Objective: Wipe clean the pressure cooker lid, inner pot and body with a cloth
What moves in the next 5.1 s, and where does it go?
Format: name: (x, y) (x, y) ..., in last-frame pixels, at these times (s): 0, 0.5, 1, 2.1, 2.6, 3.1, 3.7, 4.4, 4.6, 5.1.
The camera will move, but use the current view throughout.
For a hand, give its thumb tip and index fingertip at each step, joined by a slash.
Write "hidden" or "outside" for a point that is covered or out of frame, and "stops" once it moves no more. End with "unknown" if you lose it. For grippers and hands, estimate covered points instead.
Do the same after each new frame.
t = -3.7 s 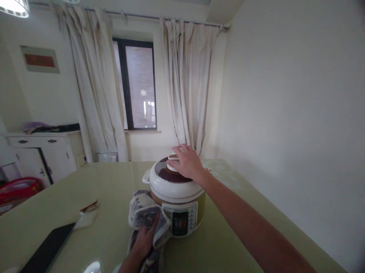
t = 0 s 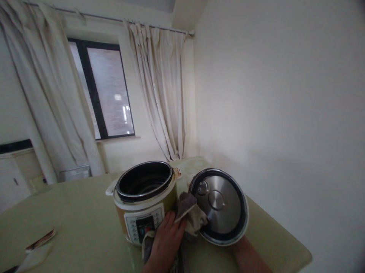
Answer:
round pressure cooker lid: hidden hidden (197, 209) (208, 204) (208, 204) (208, 204) (206, 219) (198, 219) (195, 215) (193, 213)
gray patterned cloth: (184, 220) (163, 228) (152, 248) (191, 245) (186, 201) (187, 219) (196, 225) (198, 199) (186, 202) (196, 224)
left hand: (177, 225)/(186, 217) (154, 230)/(168, 223) (140, 263)/(160, 232) (191, 194)/(194, 189) (174, 170)/(181, 172) unknown

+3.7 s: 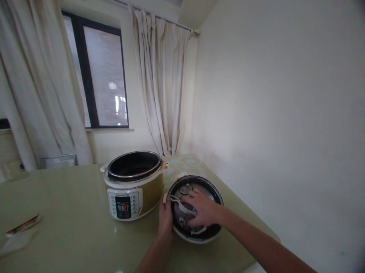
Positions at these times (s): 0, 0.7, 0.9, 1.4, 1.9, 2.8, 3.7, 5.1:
round pressure cooker lid: (195, 209) (189, 208) (186, 205) (185, 203) (172, 198) (173, 197) (176, 200) (177, 198)
gray patterned cloth: (186, 214) (189, 192) (178, 193) (186, 213) (166, 210) (164, 211) (180, 216) (167, 206)
white and gold pressure cooker body: (135, 187) (135, 187) (135, 187) (135, 187) (126, 182) stops
left hand: (169, 196)/(169, 193) (163, 195)/(163, 191) (159, 196)/(160, 190) (157, 194)/(159, 190) (144, 192)/(145, 188) (145, 193)/(148, 189) (148, 191)/(151, 187) (151, 194)/(152, 189)
right hand: (188, 227)/(179, 203) (188, 188)/(189, 179) (174, 190)/(174, 181) (186, 223)/(181, 206) (169, 218)/(163, 204) (161, 216)/(157, 205) (177, 216)/(175, 209) (158, 201)/(160, 192)

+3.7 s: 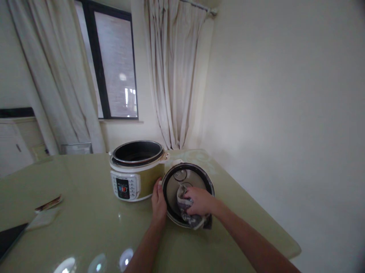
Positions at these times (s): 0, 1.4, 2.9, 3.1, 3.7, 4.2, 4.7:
gray patterned cloth: (191, 210) (178, 200) (202, 226) (178, 209) (181, 204) (182, 204) (194, 204)
left hand: (160, 183)/(161, 179) (162, 186)/(162, 181) (161, 188)/(162, 184) (158, 189)/(165, 182) (164, 186)/(161, 184) (164, 189)/(161, 186) (199, 208)/(195, 188)
right hand: (188, 210)/(186, 203) (169, 193)/(171, 185) (191, 215)/(192, 208) (170, 191)/(173, 188) (178, 193)/(180, 182) (204, 179)/(203, 173) (203, 184)/(204, 175)

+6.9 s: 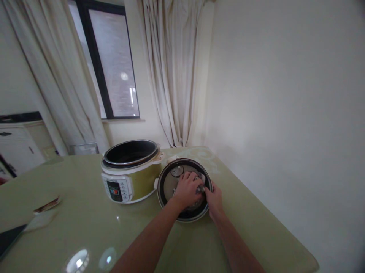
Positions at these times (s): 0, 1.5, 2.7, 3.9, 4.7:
gray patterned cloth: (193, 191) (181, 191) (174, 201) (173, 197) (180, 202)
left hand: (201, 193)/(201, 186) (188, 184)/(188, 179) (177, 197)/(178, 184) (177, 194)/(178, 185) (198, 204)/(203, 198)
right hand: (203, 187)/(201, 181) (204, 188)/(201, 180) (203, 188)/(200, 180) (204, 187)/(201, 179) (207, 180)/(201, 180)

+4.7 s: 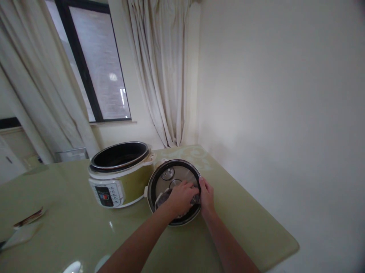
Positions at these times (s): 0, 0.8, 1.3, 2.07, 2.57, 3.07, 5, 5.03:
round pressure cooker lid: (175, 192) (177, 190) (176, 192) (180, 185) (183, 185) (198, 170) stops
gray patterned cloth: (174, 200) (183, 206) (166, 207) (170, 195) (162, 205) (153, 226) (155, 236) (155, 237)
left hand: (191, 200)/(196, 194) (190, 205)/(192, 198) (168, 195)/(171, 185) (170, 190)/(174, 179) (155, 189)/(158, 181) (147, 201)/(146, 197) (130, 194)/(136, 194) (130, 194)/(136, 194)
right hand: (199, 177)/(194, 177) (200, 178)/(197, 179) (199, 177)/(196, 175) (201, 176)/(199, 173) (207, 177)/(205, 175) (216, 174)/(218, 175) (174, 196)/(171, 197) (174, 196)/(171, 198)

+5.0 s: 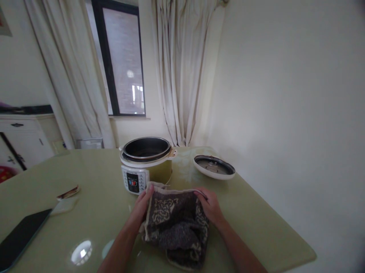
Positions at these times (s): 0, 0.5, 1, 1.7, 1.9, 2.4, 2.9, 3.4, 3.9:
gray patterned cloth: (177, 224) (173, 227) (168, 225) (162, 212) (162, 209) (157, 209) (167, 196) (171, 182) (194, 186)
left hand: (154, 184)/(157, 186) (153, 186)/(157, 186) (158, 187)/(159, 187) (135, 148)/(142, 150) (133, 140)/(136, 145) (123, 140)/(128, 142) (121, 145)/(123, 152) (127, 137)/(129, 148) (190, 156)/(186, 149)
right hand: (194, 191)/(190, 193) (174, 208)/(168, 199) (162, 194)/(161, 195) unknown

